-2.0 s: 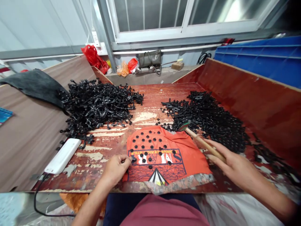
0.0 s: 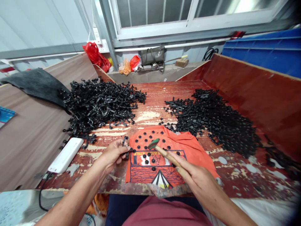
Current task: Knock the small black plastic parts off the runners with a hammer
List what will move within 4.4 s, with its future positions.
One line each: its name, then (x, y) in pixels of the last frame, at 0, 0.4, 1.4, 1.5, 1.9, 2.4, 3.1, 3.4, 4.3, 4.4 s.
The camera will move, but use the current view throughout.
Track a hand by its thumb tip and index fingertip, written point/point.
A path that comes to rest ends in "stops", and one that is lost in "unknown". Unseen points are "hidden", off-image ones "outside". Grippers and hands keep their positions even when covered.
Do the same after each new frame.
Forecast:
wooden-handled hammer with green head: (175, 163) (173, 162) (157, 151) (154, 157) (157, 157) (166, 145) (176, 148) (169, 147) (156, 145) (156, 144)
black plastic runner with small parts: (126, 148) (128, 147) (128, 148) (127, 148) (128, 150) (123, 141) (132, 136) (131, 136) stops
left hand: (132, 148)/(127, 146) (134, 148)/(129, 145) (135, 148)/(128, 147) (134, 148)/(127, 147) (132, 150)/(126, 139) (129, 147)/(127, 141) (137, 137)/(132, 132) (137, 136)/(132, 133) (136, 134)/(133, 134) (136, 134)/(133, 134)
right hand: (178, 166)/(168, 151) (178, 167)/(167, 152) (162, 160)/(149, 146) (161, 161)/(148, 148) (160, 160)/(148, 148) (168, 152)/(157, 137) (176, 153)/(167, 140) (169, 152)/(159, 139) (158, 149)/(149, 138) (158, 148)/(149, 137)

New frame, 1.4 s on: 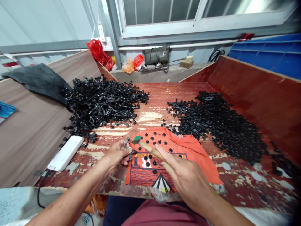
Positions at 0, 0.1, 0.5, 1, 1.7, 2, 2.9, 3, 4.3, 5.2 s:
wooden-handled hammer with green head: (160, 156) (157, 161) (158, 160) (167, 149) (176, 154) (169, 153) (157, 149) (158, 149) (173, 154) (170, 158)
black plastic runner with small parts: (128, 149) (128, 150) (128, 151) (124, 143) (133, 137) (133, 137) (130, 137) (130, 137) (127, 146) (130, 143)
left hand: (136, 150)/(128, 149) (135, 150)/(128, 149) (133, 152)/(127, 140) (130, 149)/(127, 142) (138, 139)/(134, 133) (139, 138)/(134, 134) (137, 136)/(134, 135) (137, 136)/(134, 135) (135, 143)/(134, 140) (142, 146)/(133, 143)
right hand: (164, 164)/(151, 148) (163, 164)/(149, 151) (161, 164)/(150, 151) (170, 156)/(160, 140) (179, 157)/(169, 143) (171, 155)/(161, 141) (160, 152)/(151, 140) (160, 151)/(151, 139) (175, 156)/(165, 143) (174, 161)/(163, 148)

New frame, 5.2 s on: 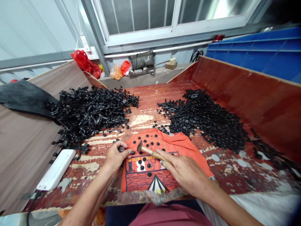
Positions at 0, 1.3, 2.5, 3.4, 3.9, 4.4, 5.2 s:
wooden-handled hammer with green head: (162, 158) (156, 159) (196, 156) (194, 156) (181, 146) (169, 154) (172, 153)
black plastic runner with small parts: hidden hidden hidden (170, 121) (151, 156) (150, 160) (147, 156)
left hand: (135, 150)/(126, 148) (133, 150)/(125, 149) (147, 100)/(145, 98) (176, 119)/(171, 115) (154, 156)/(157, 158) (155, 167)/(149, 150) (146, 155)/(146, 152)
right hand: (166, 161)/(155, 149) (158, 162)/(148, 149) (198, 160)/(186, 147) (196, 159)/(185, 152) (176, 147)/(169, 147) (160, 156)/(159, 156) (159, 158)/(164, 157)

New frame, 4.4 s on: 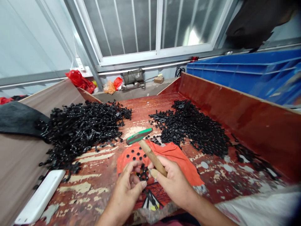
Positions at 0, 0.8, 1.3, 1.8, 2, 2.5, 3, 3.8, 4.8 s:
wooden-handled hammer with green head: (159, 166) (161, 165) (154, 166) (159, 164) (160, 163) (158, 162) (151, 157) (145, 156) (142, 149)
black plastic runner with small parts: (142, 174) (138, 170) (119, 166) (121, 161) (121, 161) (122, 162) (121, 161) (120, 164) (132, 154)
left hand: (147, 181)/(141, 164) (136, 169)/(137, 166) (124, 157)/(123, 163) (125, 155)/(125, 160) (126, 155)/(125, 160) (127, 155)/(126, 160) (126, 155)/(125, 160) (126, 156)/(125, 161) (135, 150)/(132, 153)

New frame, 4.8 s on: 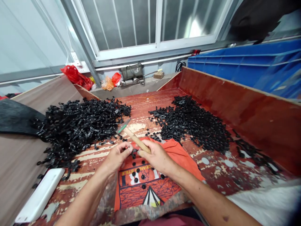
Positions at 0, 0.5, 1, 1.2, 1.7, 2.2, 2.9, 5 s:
wooden-handled hammer with green head: (142, 146) (162, 151) (160, 153) (156, 150) (152, 145) (151, 148) (161, 158) (163, 156)
black plastic runner with small parts: (132, 151) (126, 148) (128, 148) (128, 148) (128, 149) (127, 147) (129, 152) (119, 159)
left hand: (135, 147)/(132, 150) (134, 147)/(127, 149) (135, 146)/(126, 149) (135, 146)/(126, 149) (134, 144)/(127, 149) (132, 148)/(128, 148) (135, 153)/(128, 154) (117, 165)/(121, 166)
right hand: (141, 152)/(138, 149) (163, 156)/(157, 151) (161, 156)/(153, 149) (158, 152)/(148, 142) (154, 151)/(146, 139) (153, 149)/(145, 138) (163, 160)/(152, 147) (165, 157)/(152, 145)

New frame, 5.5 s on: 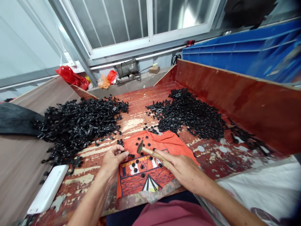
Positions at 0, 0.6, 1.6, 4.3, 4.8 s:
wooden-handled hammer with green head: (162, 158) (161, 160) (155, 159) hidden (177, 155)
black plastic runner with small parts: hidden hidden hidden (118, 161) (123, 175)
left hand: (130, 152)/(122, 151) (131, 152)/(124, 152) (131, 153)/(126, 154) (123, 158)/(124, 155) (125, 165)/(123, 178)
right hand: (164, 160)/(152, 147) (163, 162)/(151, 150) (157, 161)/(146, 148) unknown

